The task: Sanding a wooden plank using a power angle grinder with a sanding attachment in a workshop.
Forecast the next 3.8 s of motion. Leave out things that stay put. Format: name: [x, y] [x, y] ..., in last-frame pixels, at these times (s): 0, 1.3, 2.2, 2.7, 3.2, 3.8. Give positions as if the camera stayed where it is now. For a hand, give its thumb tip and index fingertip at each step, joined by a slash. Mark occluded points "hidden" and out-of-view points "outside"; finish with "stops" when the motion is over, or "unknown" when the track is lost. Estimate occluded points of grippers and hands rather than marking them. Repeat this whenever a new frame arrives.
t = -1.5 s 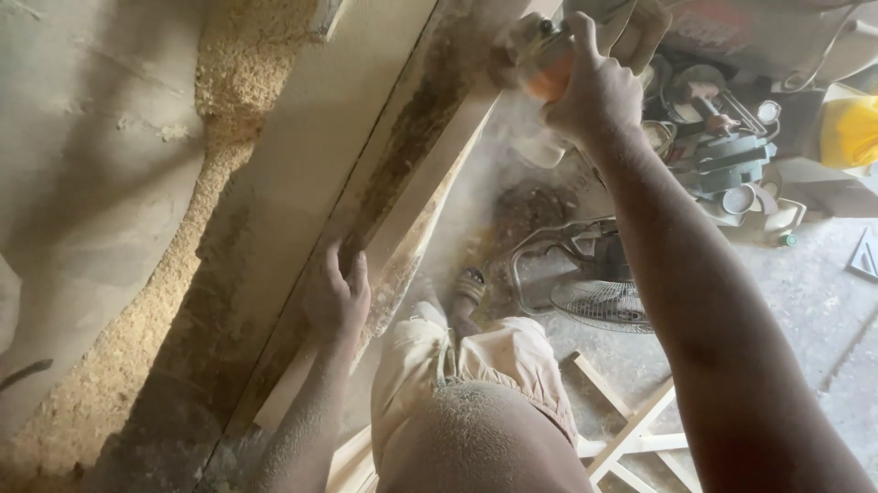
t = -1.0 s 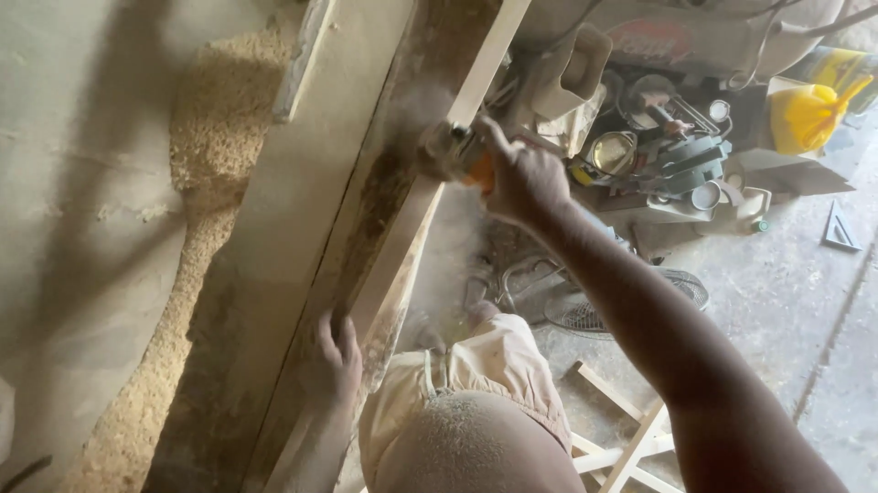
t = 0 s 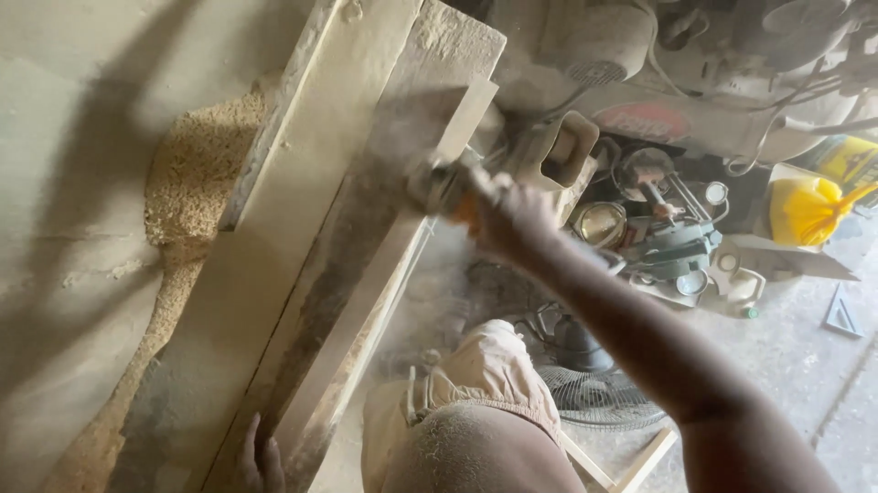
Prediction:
orange angle grinder with sanding disc: [464, 200] [474, 287] outside outside outside outside
long pale wooden plank: [381, 271] [336, 281] [341, 335] [333, 358] [335, 354] [334, 363]
left hand: [269, 441]/[258, 419] [300, 416]/[284, 418] [314, 394]/[326, 359] [321, 424]/[343, 363] [324, 416]/[347, 361] [322, 405]/[336, 362]
right hand: [476, 226]/[468, 162] [471, 301]/[491, 251] outside outside outside outside

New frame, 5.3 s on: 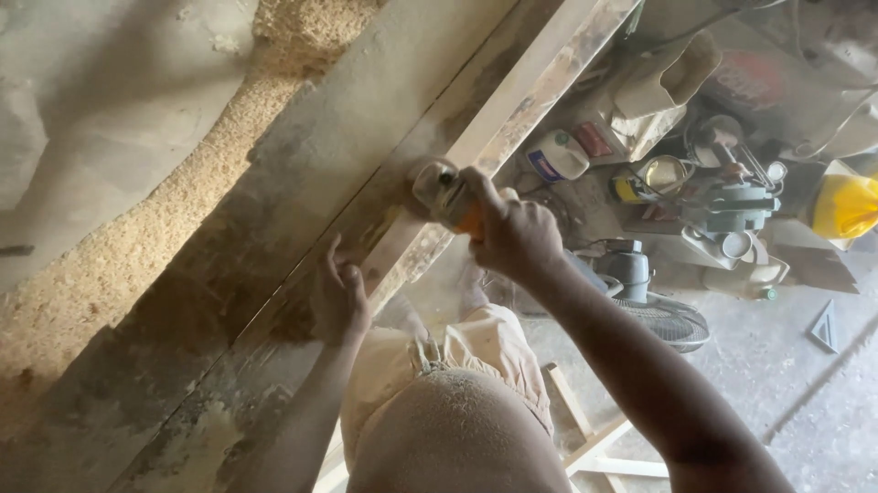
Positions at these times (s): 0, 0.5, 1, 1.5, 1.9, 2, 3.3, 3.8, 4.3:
orange angle grinder with sanding disc: [461, 205] [582, 64] [522, 122] outside [577, 37] [608, 3] outside outside outside
long pale wooden plank: [477, 140] [486, 125] [501, 99] [501, 92] [493, 98] [498, 90] [521, 56] [514, 61] [488, 91]
left hand: [350, 268]/[335, 237] [362, 271]/[337, 245] [363, 262]/[360, 262] [361, 263]/[358, 267] [452, 84]/[438, 67] [463, 70]/[449, 59] [476, 69]/[451, 69] [476, 67]/[451, 68] [441, 86]/[434, 82]
right hand: [480, 244]/[469, 175] [598, 114]/[606, 31] [543, 147]/[533, 82] [655, 25]/outside [599, 75]/[595, 26] [625, 48]/[636, 8] outside outside outside

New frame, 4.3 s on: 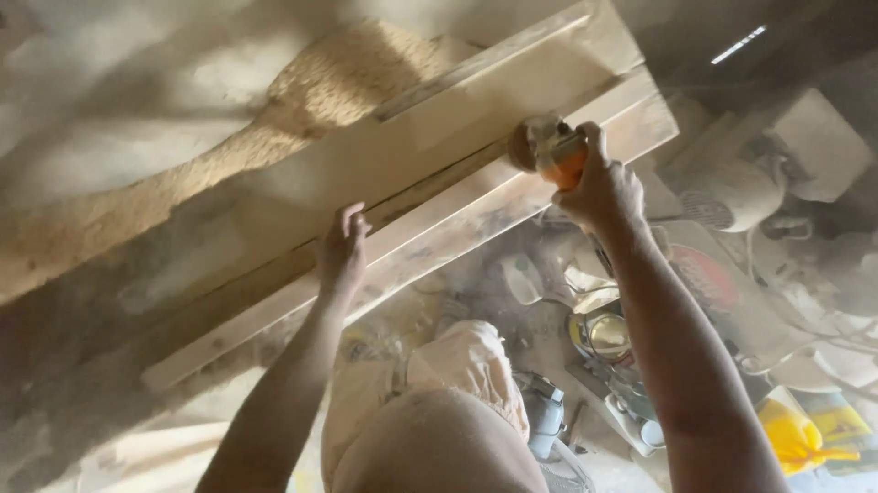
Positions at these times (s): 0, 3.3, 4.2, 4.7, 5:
orange angle grinder with sanding disc: [558, 155] hidden outside [530, 441] [361, 415]
left hand: [357, 215]/[363, 206] outside unknown

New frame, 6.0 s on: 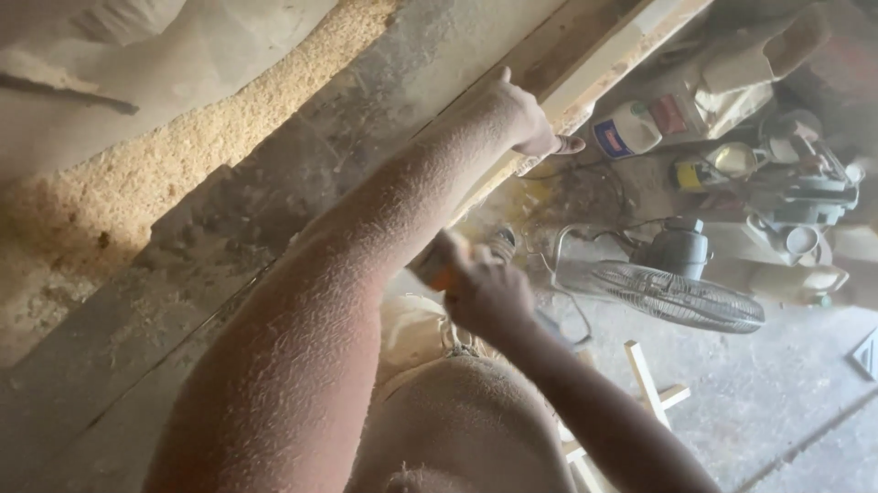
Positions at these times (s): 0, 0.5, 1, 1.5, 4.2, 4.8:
orange angle grinder with sanding disc: [444, 266] [543, 156] [535, 159] [647, 83] outside [693, 75]
long pale wooden plank: [556, 107] [562, 102] [573, 90] [578, 91] hidden [586, 82]
left hand: [589, 150]/[533, 122] [412, 160]/[409, 148] [412, 170]/[402, 158] [424, 173]/[412, 160] unknown
right hand: [455, 295]/[453, 241] [545, 205]/[562, 142] [538, 206]/[554, 140] [659, 116]/[681, 61] outside [677, 136]/[718, 50]

